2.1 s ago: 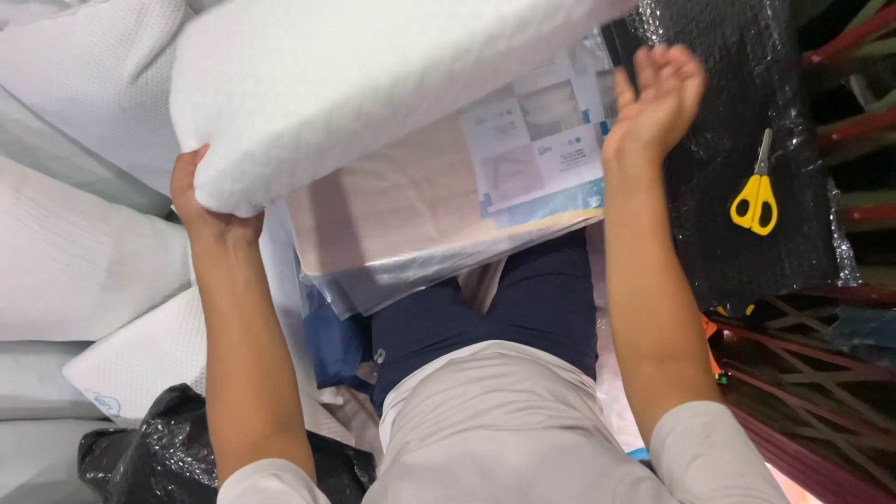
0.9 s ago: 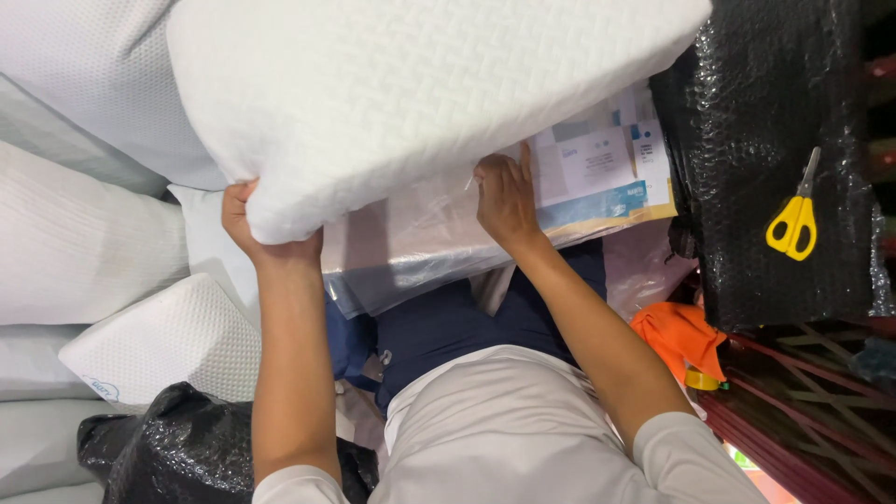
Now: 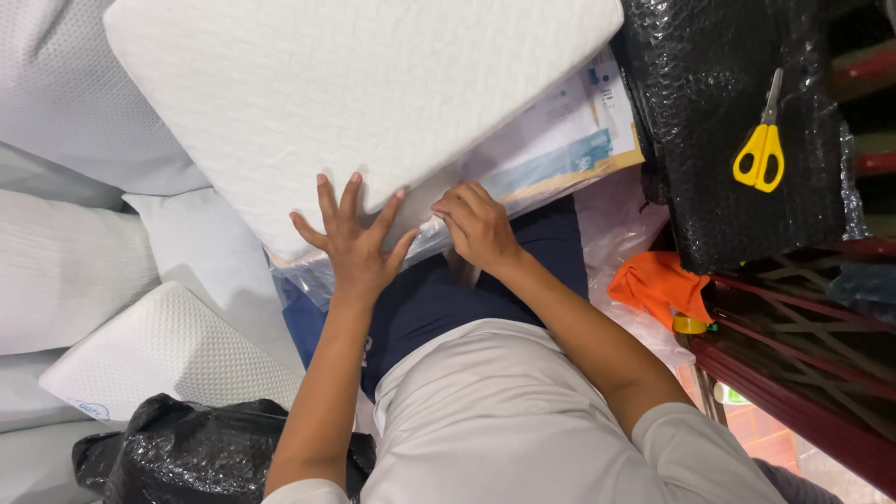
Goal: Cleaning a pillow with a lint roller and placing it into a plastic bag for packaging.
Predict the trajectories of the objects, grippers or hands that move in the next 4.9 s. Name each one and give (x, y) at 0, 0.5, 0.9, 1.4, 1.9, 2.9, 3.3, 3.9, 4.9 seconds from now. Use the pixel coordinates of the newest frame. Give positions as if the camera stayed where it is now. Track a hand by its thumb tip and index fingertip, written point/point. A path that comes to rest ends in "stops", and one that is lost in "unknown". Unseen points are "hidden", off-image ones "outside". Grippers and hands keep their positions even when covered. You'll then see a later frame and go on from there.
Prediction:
white textured foam pillow: (364, 77) (375, 62) (364, 5) (363, 21) (390, 75) stops
clear plastic bag: (455, 189) (430, 208) (408, 259) (572, 331) (354, 167) (279, 165) (242, 154) (204, 158) (102, 64)
left hand: (417, 220)/(401, 191) (400, 244)/(386, 201) (343, 203)/(347, 149) (375, 224)/(394, 223) (68, 41)/(77, 18) (153, 227)/(30, 209) (226, 157)/(256, 93) (163, 311)/(155, 292) (81, 268)/(30, 263)
right hand: (437, 208)/(435, 209) (422, 214)/(421, 216) (467, 280)/(451, 263) outside (579, 164)/(661, 88) (446, 25)/(453, 14) (305, 194)/(297, 173) (427, 75)/(468, 19) outside

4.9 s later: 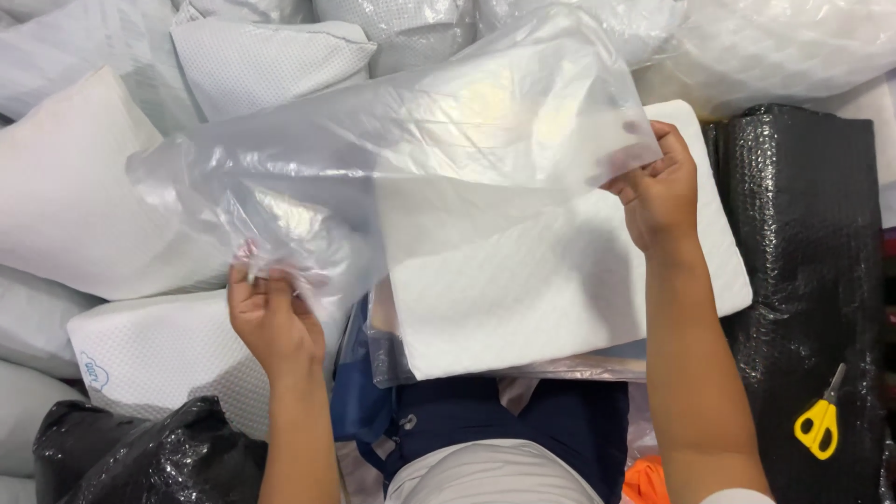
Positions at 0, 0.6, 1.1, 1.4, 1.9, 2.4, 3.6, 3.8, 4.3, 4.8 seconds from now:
white textured foam pillow: (560, 245) (560, 245) (560, 245) (560, 245) (560, 245) (556, 248) (532, 274) (532, 274) (509, 249) (516, 239)
clear plastic bag: (406, 161) (399, 216) (406, 233) (403, 245) (367, 152) (415, 214) (425, 119) (400, 108) (412, 119) (434, 121)
left hand: (277, 275)/(247, 254) (249, 292)/(241, 300) (293, 318)/(279, 308) (260, 325)/(272, 331) (203, 275)/(166, 250) (389, 346)/(388, 328) (277, 190)/(273, 180) (250, 178)/(251, 172) (335, 211)/(334, 196) (335, 186)/(330, 170)
right hand: (613, 162)/(632, 132) (555, 166)/(567, 158) (559, 141)/(552, 160) (545, 240)/(543, 198) (537, 48)/(504, 33) (574, 123)/(561, 125) (582, 82)/(579, 71) (541, 76)/(563, 62) (531, 97)/(519, 91) (575, 119)/(567, 83)

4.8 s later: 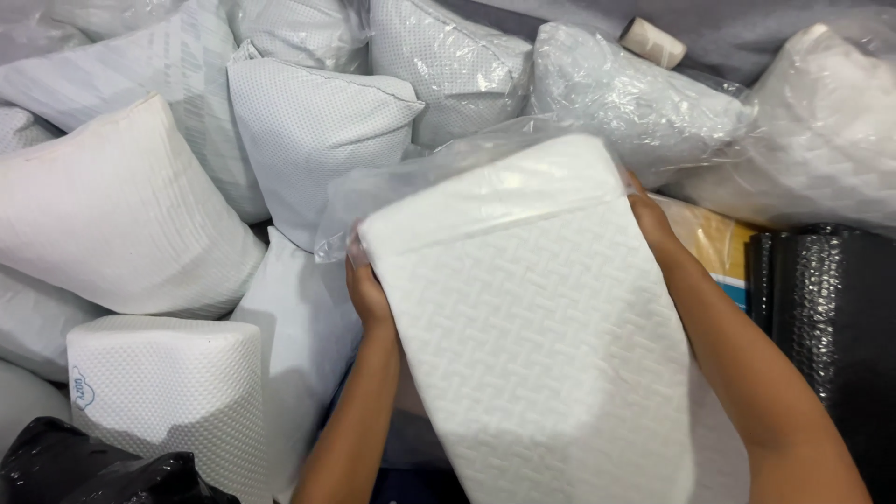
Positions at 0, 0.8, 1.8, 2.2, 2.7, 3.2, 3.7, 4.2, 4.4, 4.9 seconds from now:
white textured foam pillow: (539, 329) (530, 418) (548, 418) (558, 464) (570, 466) (584, 496) (601, 475) (606, 382) (607, 409) (576, 437)
clear plastic bag: (469, 189) (545, 302) (545, 353) (554, 418) (563, 441) (567, 467) (572, 447) (577, 368) (577, 391) (543, 412)
left hand: (355, 245)/(353, 224) (377, 367)/(395, 334) (424, 298)/(415, 272) (453, 446)/(418, 379) outside/(399, 460) (433, 503)/(416, 436) (427, 477)/(420, 412) (436, 363)/(413, 326) (432, 408)/(414, 363) (430, 483)/(410, 435)
right hand: (618, 206)/(614, 166) (672, 443)/(663, 408) (693, 343)/(716, 321) (669, 453)/(668, 421) outside outside outside/(702, 503) (694, 427)/(709, 418) (686, 490)/(712, 455) outside/(682, 486)

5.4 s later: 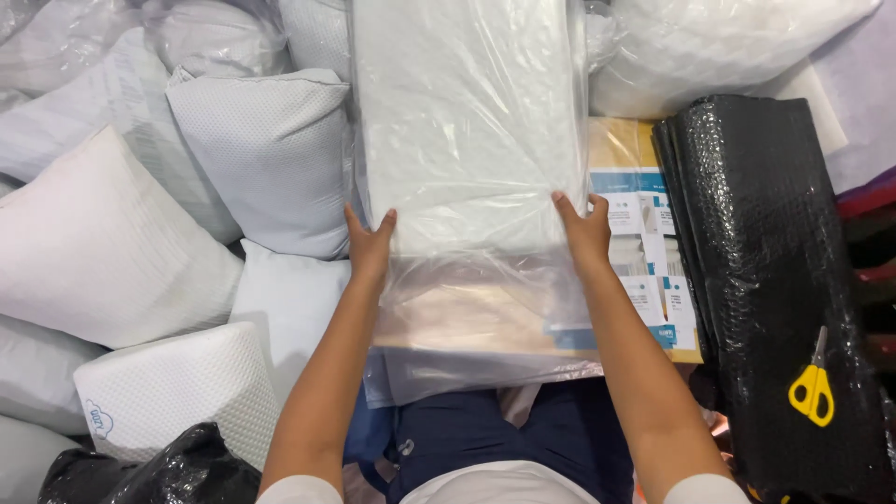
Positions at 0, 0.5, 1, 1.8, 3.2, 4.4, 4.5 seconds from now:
white textured foam pillow: (469, 105) (464, 159) stops
clear plastic bag: (473, 147) (470, 196) (473, 201) (477, 169) (466, 192) (467, 178) (466, 176)
left hand: (390, 210)/(344, 204) (410, 329)/(357, 261) (404, 324)/(364, 276) (365, 252)/(383, 247) (351, 347)/(347, 322) (377, 292)/(358, 263) (357, 269)/(351, 252)
right hand: (556, 194)/(591, 196) (543, 340)/(598, 278) (566, 323)/(616, 255) (592, 290)/(634, 262) (587, 300)/(620, 288) (596, 279)/(614, 250) (589, 260)/(619, 224)

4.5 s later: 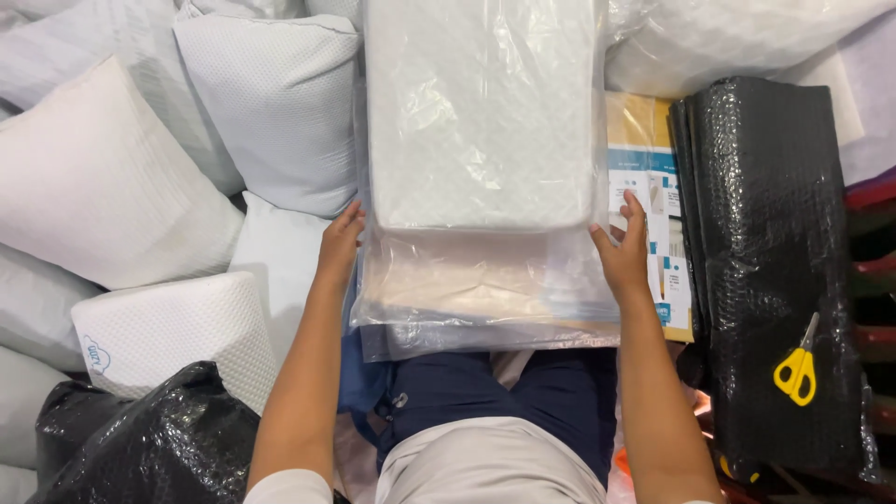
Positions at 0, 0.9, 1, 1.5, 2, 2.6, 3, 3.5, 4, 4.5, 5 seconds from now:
white textured foam pillow: (480, 91) (480, 91) (480, 91) (480, 91) (480, 91) (480, 91) (496, 181) (494, 180) (483, 172) (483, 172) (471, 98)
clear plastic bag: (480, 133) (479, 144) (479, 153) (482, 188) (486, 221) (480, 223) (490, 216) (490, 216) (487, 218) (484, 199) (483, 146)
left hand: (363, 220)/(358, 203) (360, 207)/(356, 203) (374, 243)/(358, 237) (354, 288)/(352, 290) (354, 319)/(346, 315) (390, 292)/(372, 265) (483, 245)/(490, 214) (445, 265)/(445, 236) (362, 331)/(366, 308) (345, 280)/(338, 268) (376, 154)/(374, 149)
right hand: (596, 226)/(628, 193) (566, 237)/(608, 212) (575, 261)/(611, 242) (612, 287)/(614, 285) (628, 311)/(632, 310) (622, 333)/(630, 328) (631, 350)/(635, 350) (621, 330)/(631, 324) (642, 336)/(624, 314) (613, 284)/(626, 255) (543, 262)/(573, 201)

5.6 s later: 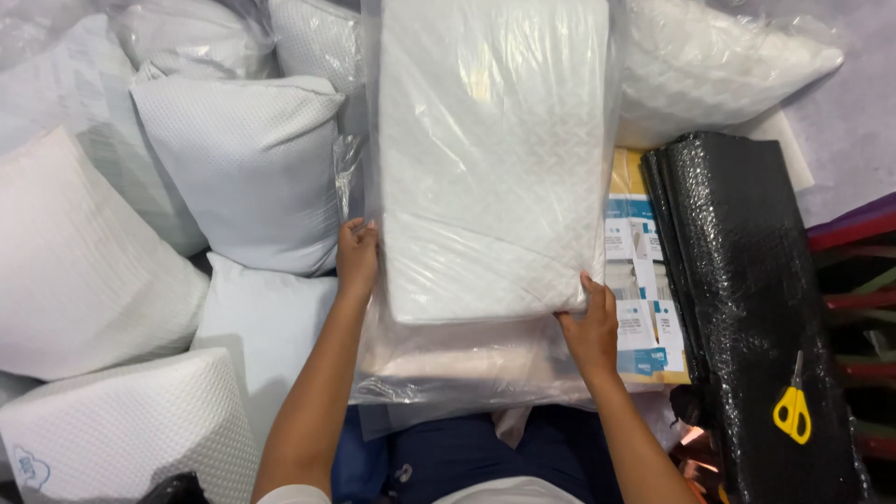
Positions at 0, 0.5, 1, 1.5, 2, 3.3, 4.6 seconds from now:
white textured foam pillow: (493, 154) (496, 215) (518, 287) (518, 287) (518, 287) (518, 287) (524, 338)
clear plastic bag: (490, 193) (493, 228) (497, 241) (494, 270) (496, 288) (505, 316) (496, 299)
left hand: (372, 224)/(363, 222) (369, 343)/(368, 342) (377, 389)/(365, 377) (358, 404)/(357, 402) (365, 415)/(356, 404) (368, 457)/(367, 436) (323, 391)/(333, 395)
right hand: (557, 312)/(583, 277) (558, 325)/(590, 275) (602, 359)/(634, 330) (644, 372)/(642, 370) (627, 396)/(632, 393) (663, 398)/(668, 402) (665, 377)/(677, 379)

